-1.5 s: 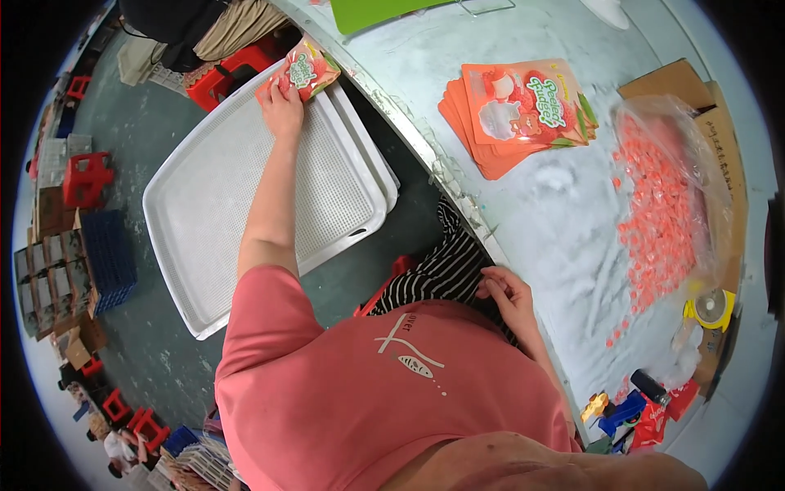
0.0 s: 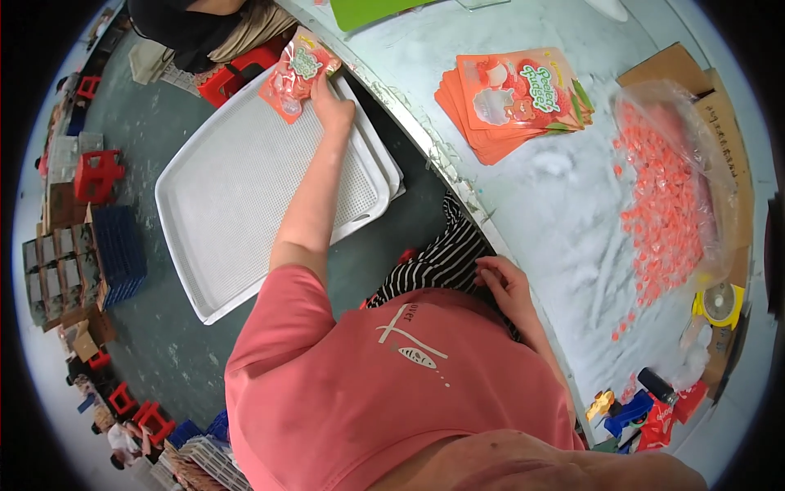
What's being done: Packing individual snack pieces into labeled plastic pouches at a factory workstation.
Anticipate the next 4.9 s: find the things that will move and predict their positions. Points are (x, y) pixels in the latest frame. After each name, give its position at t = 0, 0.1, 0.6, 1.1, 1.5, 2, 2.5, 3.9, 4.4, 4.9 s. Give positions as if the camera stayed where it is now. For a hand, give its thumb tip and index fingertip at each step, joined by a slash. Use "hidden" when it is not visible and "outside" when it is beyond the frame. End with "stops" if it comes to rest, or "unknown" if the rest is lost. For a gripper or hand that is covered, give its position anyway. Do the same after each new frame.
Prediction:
orange snack pouch: (297, 76) (298, 75) (254, 97) (254, 97) (254, 97) (254, 97) (254, 97) (323, 41) (317, 51) (317, 61)
white perforated tray: (264, 190) (264, 190) (264, 190) (270, 192) (264, 173) (278, 169) (268, 183) (271, 174) stops
orange snack pouch: (520, 91) (520, 91) (520, 91) (520, 91) (520, 91) (520, 91) (520, 91) (520, 91) (517, 84) (534, 184)
left hand: (340, 93)/(320, 66) (345, 100)/(326, 72) (303, 127)/(275, 109) (199, 276)/(190, 279) (192, 272)/(190, 275) (195, 259)/(191, 262) (195, 265)/(184, 261) (327, 67)/(304, 36) (317, 83)/(297, 58) (462, 188)/(451, 162)
right hand: (485, 272)/(478, 262) (484, 271)/(476, 261) (468, 251)/(461, 246) (373, 173)/(374, 149) (374, 158)/(373, 127) (387, 145)/(388, 120) (393, 154)/(392, 128) (506, 240)/(499, 227) (553, 102)/(577, 90) (579, 208)/(571, 198)

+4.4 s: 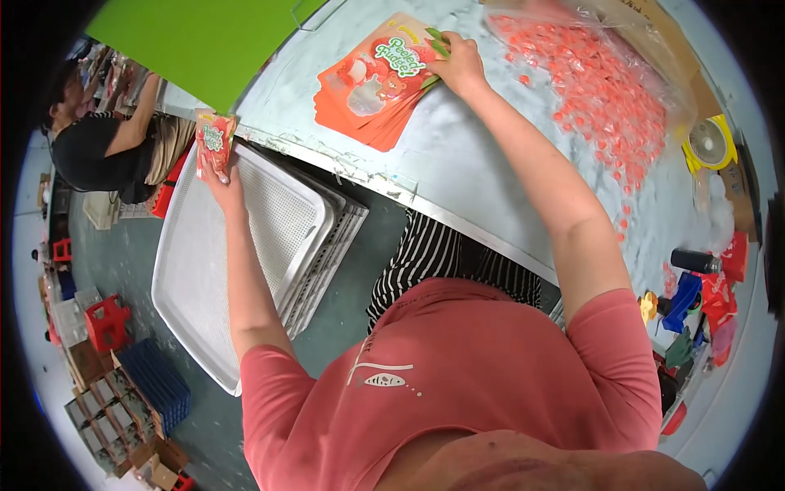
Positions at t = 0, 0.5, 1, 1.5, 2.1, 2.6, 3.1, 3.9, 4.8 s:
orange snack pouch: (384, 69) (441, 143) (482, 218) (472, 228) (478, 241) (479, 244) (439, 235) (506, 205) (532, 219)
left hand: (234, 167)/(208, 155) (376, 187)/(361, 170) (430, 208)/(415, 165) (493, 238)/(484, 233) (473, 245)/(474, 248) (475, 239)/(479, 230) (481, 246)/(483, 236) (510, 245)/(532, 231) (532, 266)/(565, 255)
right hand: (425, 62)/(442, 37) (500, 139)/(489, 134) (544, 219)/(530, 218) (496, 250)/(492, 250) (498, 255)/(505, 254) (491, 251)/(495, 231) (494, 254)/(496, 240) (510, 241)/(504, 233) (519, 221)/(507, 224)

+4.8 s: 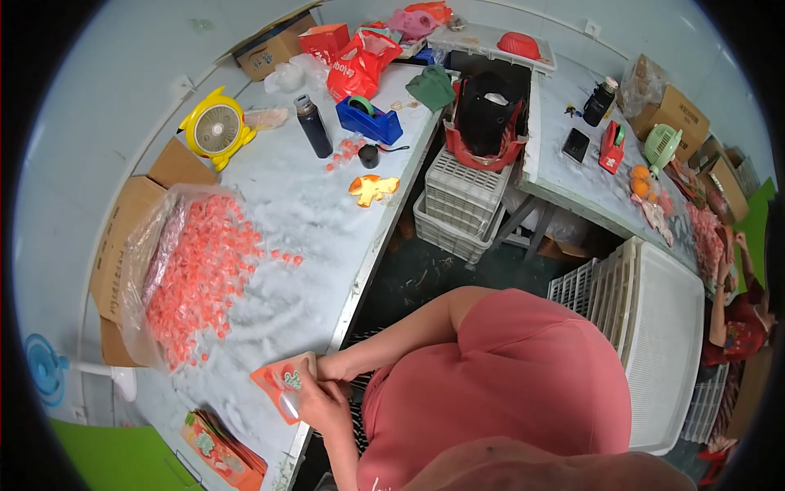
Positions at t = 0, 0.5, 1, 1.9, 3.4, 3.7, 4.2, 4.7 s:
orange snack pouch: (286, 384) (300, 379) (341, 402) (336, 426) (360, 438) stops
bunch of wrapped red candies: hidden hidden hidden hidden (289, 347) (286, 356) (263, 398) (263, 398)
left hand: (321, 383)/(301, 360) (347, 383)/(327, 364) (350, 400)/(321, 388) (326, 440)/(323, 437) (351, 450)/(343, 445) stops
right hand: (295, 386)/(300, 395) (337, 373)/(332, 385) (359, 406)/(348, 409) (280, 311)/(261, 304) (284, 321)/(274, 321) (291, 368)/(267, 357) (242, 311)/(227, 301) (285, 279)/(274, 278)

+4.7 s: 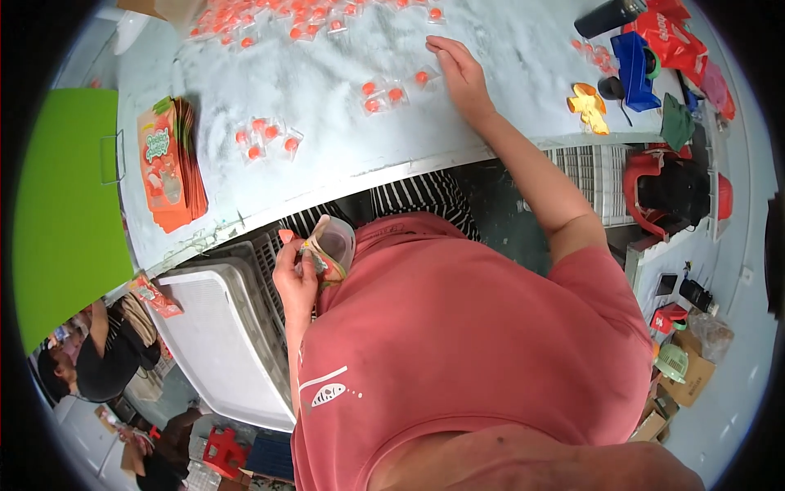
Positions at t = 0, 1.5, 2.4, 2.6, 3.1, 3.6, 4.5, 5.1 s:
right hand: (441, 54)/(430, 40) (286, 47)/(278, 28) (496, 53)/(494, 35) (460, 70)/(455, 50) (427, 41)/(416, 24) (460, 73)/(448, 58) (284, 138)/(280, 104) (324, 46)/(321, 37)

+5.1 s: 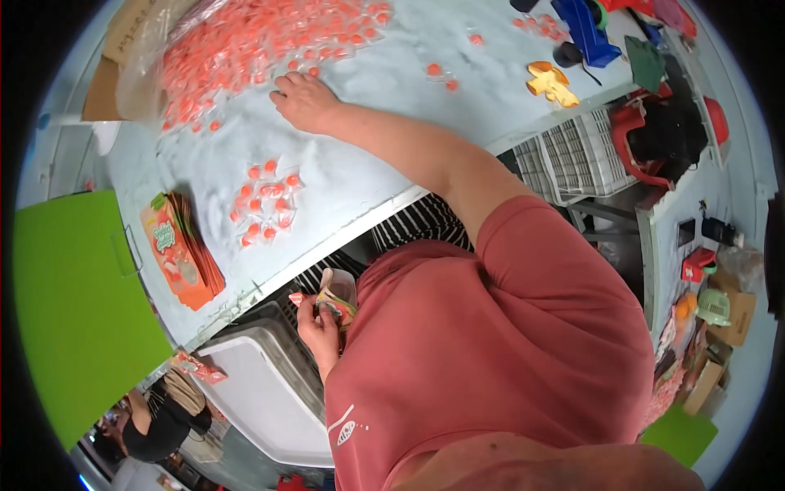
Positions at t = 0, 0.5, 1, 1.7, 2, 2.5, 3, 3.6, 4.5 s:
orange snack pouch: (334, 298) (335, 294) (336, 293) (335, 293) (337, 292) (337, 293) (339, 291) (339, 292) (284, 283)
left hand: (320, 306)/(318, 299) (322, 300)/(319, 294) (323, 301)/(320, 295) (322, 300)/(320, 292) (323, 300)/(321, 293) (325, 298)/(321, 290) (326, 298)/(323, 290) (327, 298)/(322, 290) (269, 296)/(259, 288)
right hand: (288, 106)/(283, 98) (398, 129)/(381, 115) (440, 85)/(428, 65) (406, 102)/(399, 77) (362, 111)/(349, 96) (420, 104)/(419, 92) (434, 47)/(443, 22) (322, 177)/(298, 140) (293, 205)/(276, 194)

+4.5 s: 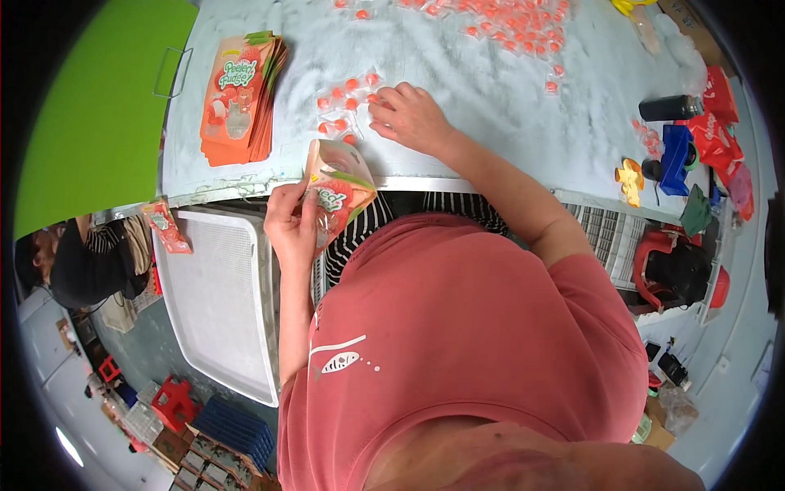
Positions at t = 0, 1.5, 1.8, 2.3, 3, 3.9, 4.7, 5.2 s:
orange snack pouch: (336, 190) (401, 145) (365, 146) (271, 197) (295, 196) (343, 153) (343, 150) (363, 207)
bunch of wrapped red candies: (353, 107) (380, 91) (349, 90) (326, 128) (364, 73) (338, 111) (342, 128) hidden
left hand: (312, 194)/(307, 180) (378, 133)/(377, 120) (338, 158)/(332, 148) (257, 221)/(251, 214) (270, 210)/(266, 204) (319, 156)/(316, 145) (315, 163)/(310, 153) (340, 180)/(341, 171)
right hand: (378, 128)/(372, 108) (403, 64)/(384, 59) (437, 48)/(429, 24) (323, 151)/(307, 111) (349, 72)/(352, 77) (324, 99)/(317, 85) (373, 105)/(373, 91) (390, 194)/(375, 191)

